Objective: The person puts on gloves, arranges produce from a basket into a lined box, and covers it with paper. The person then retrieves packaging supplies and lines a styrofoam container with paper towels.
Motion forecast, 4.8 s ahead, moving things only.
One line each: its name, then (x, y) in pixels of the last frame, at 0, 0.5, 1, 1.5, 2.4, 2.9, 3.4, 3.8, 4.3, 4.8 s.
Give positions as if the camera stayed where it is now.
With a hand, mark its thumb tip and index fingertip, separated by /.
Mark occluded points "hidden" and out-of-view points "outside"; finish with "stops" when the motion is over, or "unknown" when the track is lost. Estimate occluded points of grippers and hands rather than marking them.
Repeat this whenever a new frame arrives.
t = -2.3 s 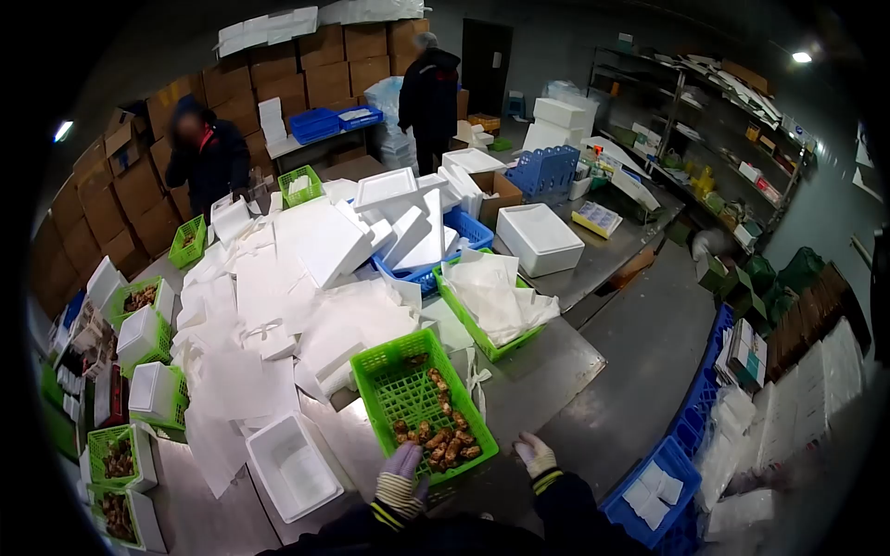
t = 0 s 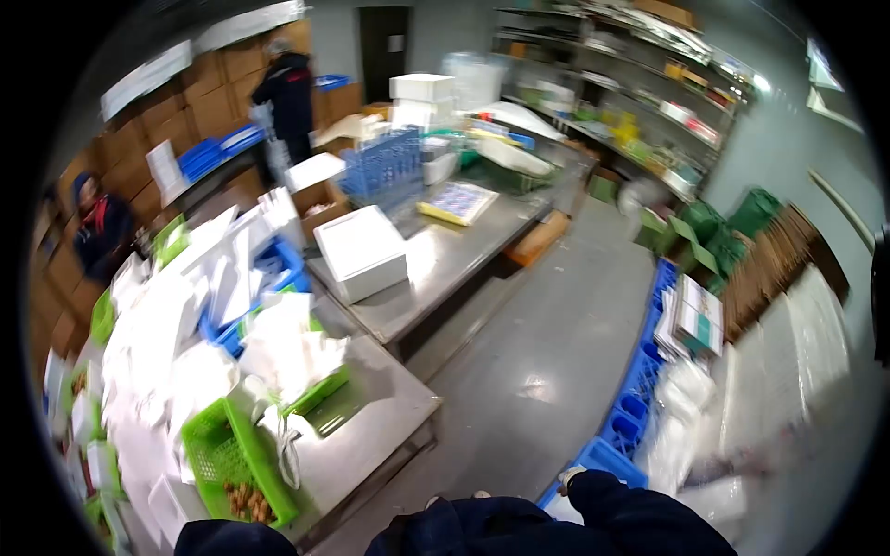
perforated white foam tray: hidden hidden hidden (177, 175) (177, 175) (177, 175) (206, 276) (229, 254) (139, 471) hidden

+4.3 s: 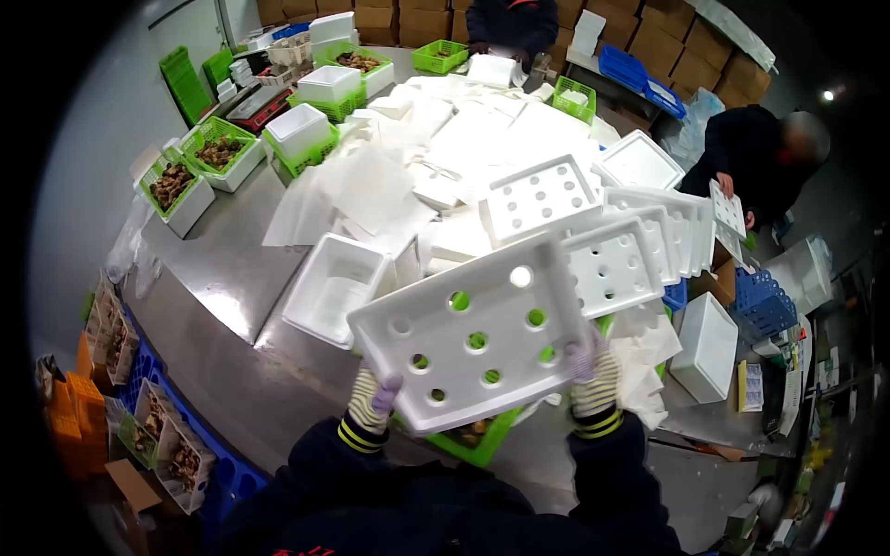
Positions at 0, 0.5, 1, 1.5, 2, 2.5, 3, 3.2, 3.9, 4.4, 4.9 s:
white styrofoam box: (338, 289) (338, 289) (338, 289) (338, 289) (342, 289) (360, 298) (360, 301) (360, 304) (320, 304) stops
perforated white foam tray: (473, 336) (223, 363) (264, 295) (266, 256) (311, 259) (340, 277) (356, 295) (362, 297) (311, 309) stops
small broken piece of perforated foam: hidden hidden (233, 312) (248, 264) stops
left hand: (392, 369)/(389, 341) (219, 364)/(224, 357) (207, 309)/(201, 300) (253, 263)/(261, 258) (296, 290)/(304, 264) (327, 329)/(346, 303) (343, 330)/(367, 300) (342, 336)/(372, 305) (298, 283)/(288, 250) (303, 285)/(300, 260) (303, 283)/(299, 258)
right hand: (575, 346)/(586, 319) (301, 365)/(311, 351) (291, 330)/(313, 310) (307, 294)/(314, 270) (354, 279)/(343, 265) (381, 290)/(384, 268) (366, 324)/(399, 301) (372, 329)/(402, 306) (335, 312)/(367, 296) (383, 223)/(410, 227) (369, 201)/(386, 199)

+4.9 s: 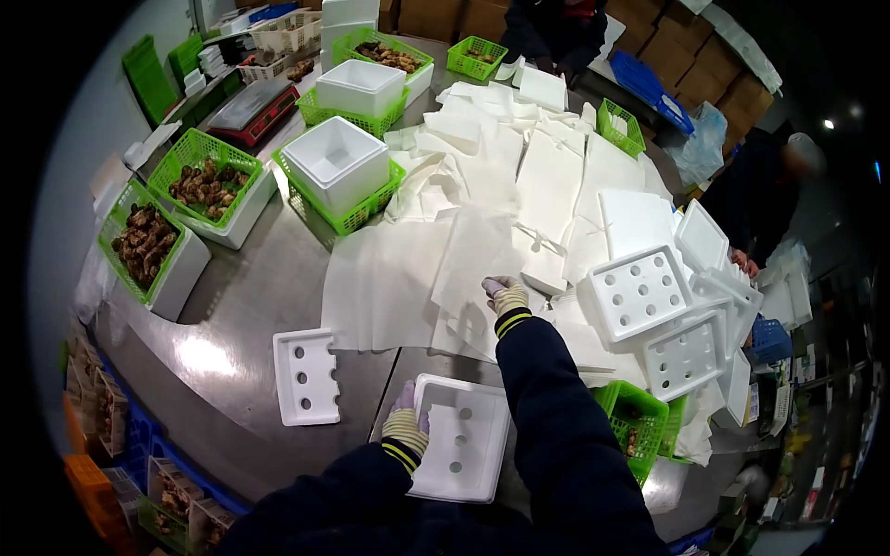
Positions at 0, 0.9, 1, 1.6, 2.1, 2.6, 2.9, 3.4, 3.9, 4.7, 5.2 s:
long white paper sheet: (476, 264) (629, 280) (635, 287) (485, 406) (457, 429) (454, 430) (450, 427) (452, 425) (449, 437) stops
ribbed white paper towel: hidden hidden hidden hidden hidden hidden hidden hidden (484, 175) (484, 175) (478, 156)
left hand: (425, 415)/(407, 381) (531, 383)/(489, 317) (536, 373)/(512, 313) (337, 426)/(337, 414) (416, 476)/(417, 421) (437, 455)/(418, 409) (434, 434)/(406, 393) (446, 456)/(452, 417) (433, 407)/(418, 372) (436, 404)/(423, 371) (427, 393)/(413, 361)
right hand: (473, 286)/(486, 279) (719, 299)/(729, 275) (757, 348)/(767, 324) (618, 477)/(616, 468) (485, 476)/(491, 436) (489, 462)/(519, 428) (491, 451)/(517, 428) (459, 461)/(465, 430) (498, 388)/(498, 369) (472, 195)/(480, 188) (470, 161)/(477, 154)

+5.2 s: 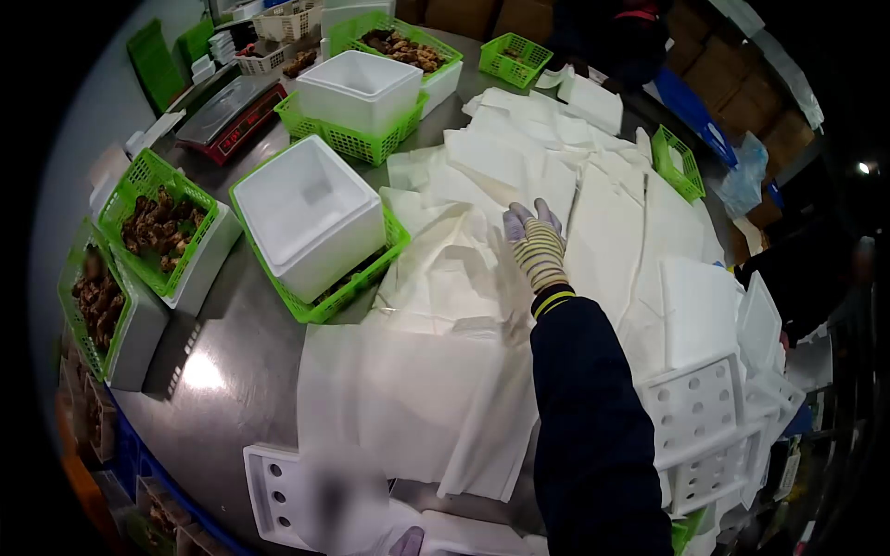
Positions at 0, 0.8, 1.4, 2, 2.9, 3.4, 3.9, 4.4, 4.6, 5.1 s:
ribbed white paper towel: (517, 208) (686, 256) outside outside (509, 504) (503, 555) (507, 534) (487, 546) (470, 541) (469, 543)
left hand: (426, 542)/(409, 508) (428, 551)/(413, 520) outside (564, 524)/(568, 510) (470, 550)/(472, 537) outside outside/(467, 555) outside outside outside
right hand: (507, 221)/(517, 208) (748, 278)/(765, 259) outside/(765, 535) outside (581, 548)/(559, 530) outside outside outside outside outside

